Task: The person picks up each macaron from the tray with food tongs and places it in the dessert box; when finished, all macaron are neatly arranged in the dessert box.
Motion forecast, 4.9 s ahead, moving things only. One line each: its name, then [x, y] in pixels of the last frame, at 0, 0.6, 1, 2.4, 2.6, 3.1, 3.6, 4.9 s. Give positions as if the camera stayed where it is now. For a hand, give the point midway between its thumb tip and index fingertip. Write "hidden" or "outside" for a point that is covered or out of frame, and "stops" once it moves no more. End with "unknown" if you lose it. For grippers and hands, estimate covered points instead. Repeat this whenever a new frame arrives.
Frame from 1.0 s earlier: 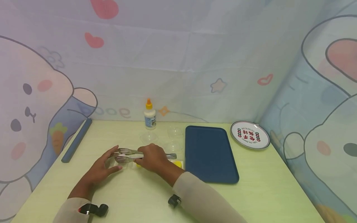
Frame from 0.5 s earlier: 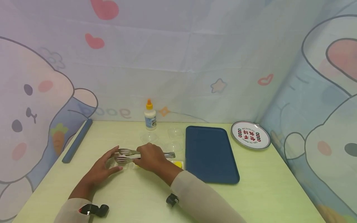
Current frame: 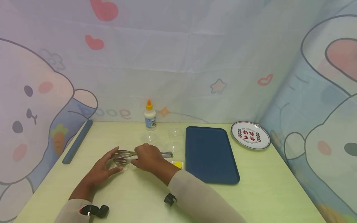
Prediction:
metal food tongs: [142, 155] [149, 156] [159, 155] [203, 159] [210, 160] [230, 162] [244, 164] [260, 166]
right hand: [137, 157] [142, 154] [151, 151] [191, 153] [197, 153] [216, 154] [230, 154] [247, 156]

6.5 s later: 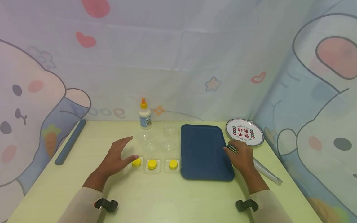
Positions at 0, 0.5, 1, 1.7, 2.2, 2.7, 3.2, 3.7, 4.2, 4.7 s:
left hand: [137, 144] [149, 143] [157, 141] [164, 143] [165, 144] [166, 144] [169, 142] [172, 140] [169, 138] [167, 140]
right hand: [222, 143] [205, 142] [193, 141] [180, 141] [176, 144] [175, 145] [178, 143] [181, 142] [181, 143] [180, 145]

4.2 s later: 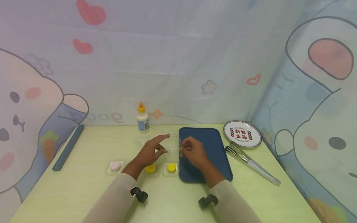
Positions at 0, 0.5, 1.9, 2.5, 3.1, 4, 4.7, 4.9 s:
clear plastic dome lid: [173, 147] [172, 150] [173, 157] [172, 161] [171, 162] stops
left hand: [168, 141] [165, 143] [167, 157] [166, 158] [166, 159] [166, 161] stops
right hand: [180, 145] [178, 148] [178, 157] [177, 161] [176, 160] [175, 162] stops

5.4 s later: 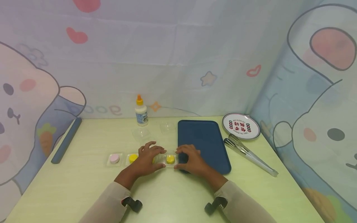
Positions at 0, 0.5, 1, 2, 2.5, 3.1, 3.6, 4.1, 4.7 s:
clear plastic dome lid: hidden hidden [150, 144] [150, 144] [150, 144] [150, 144] [150, 142] [152, 139] [154, 138]
left hand: [165, 156] [164, 153] [152, 144] [145, 139] [144, 139] [145, 140] [147, 138] [146, 135] [148, 132]
right hand: [174, 157] [174, 157] [171, 153] [164, 141] [160, 140] [156, 141] [157, 140] [160, 137] [162, 136]

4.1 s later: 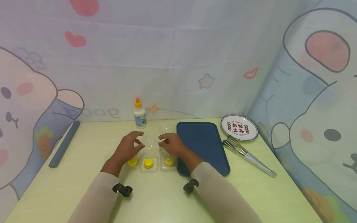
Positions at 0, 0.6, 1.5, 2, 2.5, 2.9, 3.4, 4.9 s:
clear plastic dome lid: [151, 141] [153, 140] [151, 144] [150, 147] [150, 150] [149, 154] [150, 159] [149, 162]
left hand: [145, 137] [146, 134] [145, 139] [145, 141] [145, 147] [146, 152] [147, 156] [147, 159]
right hand: [159, 139] [161, 138] [159, 141] [157, 145] [156, 147] [155, 152] [155, 156] [155, 160]

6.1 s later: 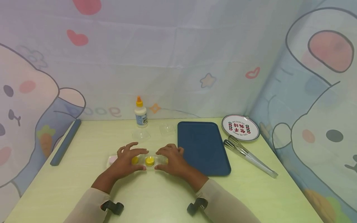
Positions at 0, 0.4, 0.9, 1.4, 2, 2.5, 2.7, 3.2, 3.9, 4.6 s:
left hand: [148, 157] [148, 156] [148, 158] [148, 158] [148, 156] [149, 156] [148, 153] [140, 142] [138, 134] [139, 134]
right hand: [156, 157] [156, 157] [156, 157] [156, 159] [156, 158] [156, 158] [156, 156] [156, 146] [152, 139] [149, 137]

